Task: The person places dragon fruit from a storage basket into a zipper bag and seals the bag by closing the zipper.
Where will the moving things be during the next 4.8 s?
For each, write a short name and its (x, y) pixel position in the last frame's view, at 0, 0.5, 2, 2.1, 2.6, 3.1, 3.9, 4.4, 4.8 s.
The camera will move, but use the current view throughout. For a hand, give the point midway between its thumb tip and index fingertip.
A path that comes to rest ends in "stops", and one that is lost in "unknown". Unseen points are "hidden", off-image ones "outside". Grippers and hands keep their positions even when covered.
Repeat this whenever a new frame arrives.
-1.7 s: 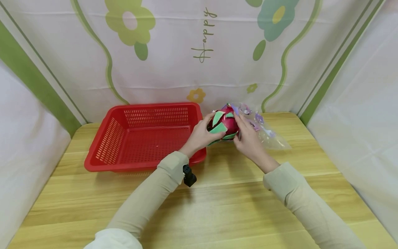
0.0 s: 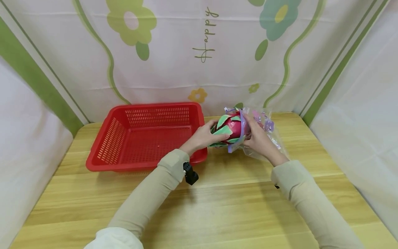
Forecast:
pink dragon fruit with green leaves: (231, 129) (234, 129) (235, 128) (237, 127) (240, 129) (242, 129) (244, 128) (241, 126) (240, 127)
right hand: (242, 128) (243, 130) (244, 127) (248, 127) (242, 131) (244, 130) (245, 128) (236, 128) (234, 145)

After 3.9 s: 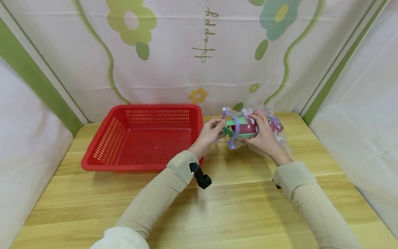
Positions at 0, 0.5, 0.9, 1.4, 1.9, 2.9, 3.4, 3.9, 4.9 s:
pink dragon fruit with green leaves: (244, 127) (241, 126) (240, 127) (242, 130) (244, 129) (250, 129) (253, 128) (263, 127) (275, 131)
pink dragon fruit with green leaves: (273, 125) (271, 124) (268, 127) (271, 128) (274, 129) (276, 126) (276, 123) (287, 127) (252, 136)
clear printed bag with purple zipper: (259, 130) (261, 130) (262, 132) (264, 132) (266, 131) (268, 130) (267, 129) (272, 127) (267, 133)
left hand: (227, 122) (224, 122) (222, 123) (223, 125) (222, 124) (233, 126) (235, 124) (243, 115) (230, 109)
right hand: (246, 128) (236, 128) (235, 145) (237, 140) (243, 139) (246, 134) (245, 134) (260, 125) (285, 108)

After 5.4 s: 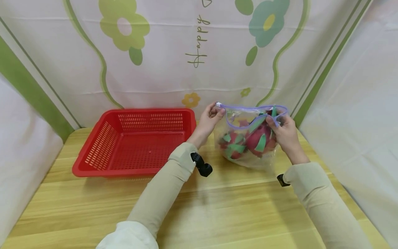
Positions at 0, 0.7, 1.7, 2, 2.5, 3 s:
pink dragon fruit with green leaves: (260, 138) (256, 133) (245, 130) (245, 132) (241, 136) (242, 138)
pink dragon fruit with green leaves: (233, 145) (229, 143) (218, 141) (217, 142) (213, 144) (215, 144)
clear printed bag with purple zipper: (249, 138) (244, 131) (234, 131) (234, 132) (230, 134) (232, 135)
left hand: (222, 105) (221, 106) (208, 97) (208, 99) (206, 102) (209, 102)
right hand: (269, 114) (276, 110) (278, 101) (275, 102) (273, 107) (275, 92)

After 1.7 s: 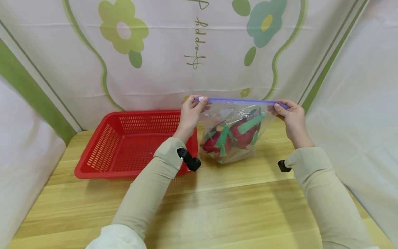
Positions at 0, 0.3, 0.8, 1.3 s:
pink dragon fruit with green leaves: (244, 130) (244, 132) (241, 136) (241, 138)
right hand: (276, 101) (274, 101) (272, 107) (274, 91)

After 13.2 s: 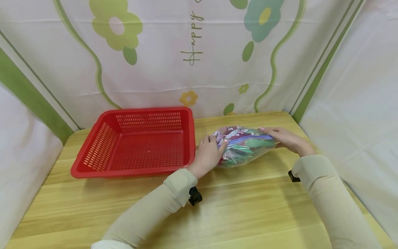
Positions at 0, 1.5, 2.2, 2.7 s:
pink dragon fruit with green leaves: (249, 143) (248, 141) (247, 139) (248, 133)
pink dragon fruit with green leaves: (224, 140) (218, 138) (218, 136) (218, 128)
clear printed bag with purple zipper: (241, 145) (237, 143) (234, 141) (233, 135)
right hand: (262, 129) (260, 141) (256, 142) (256, 135)

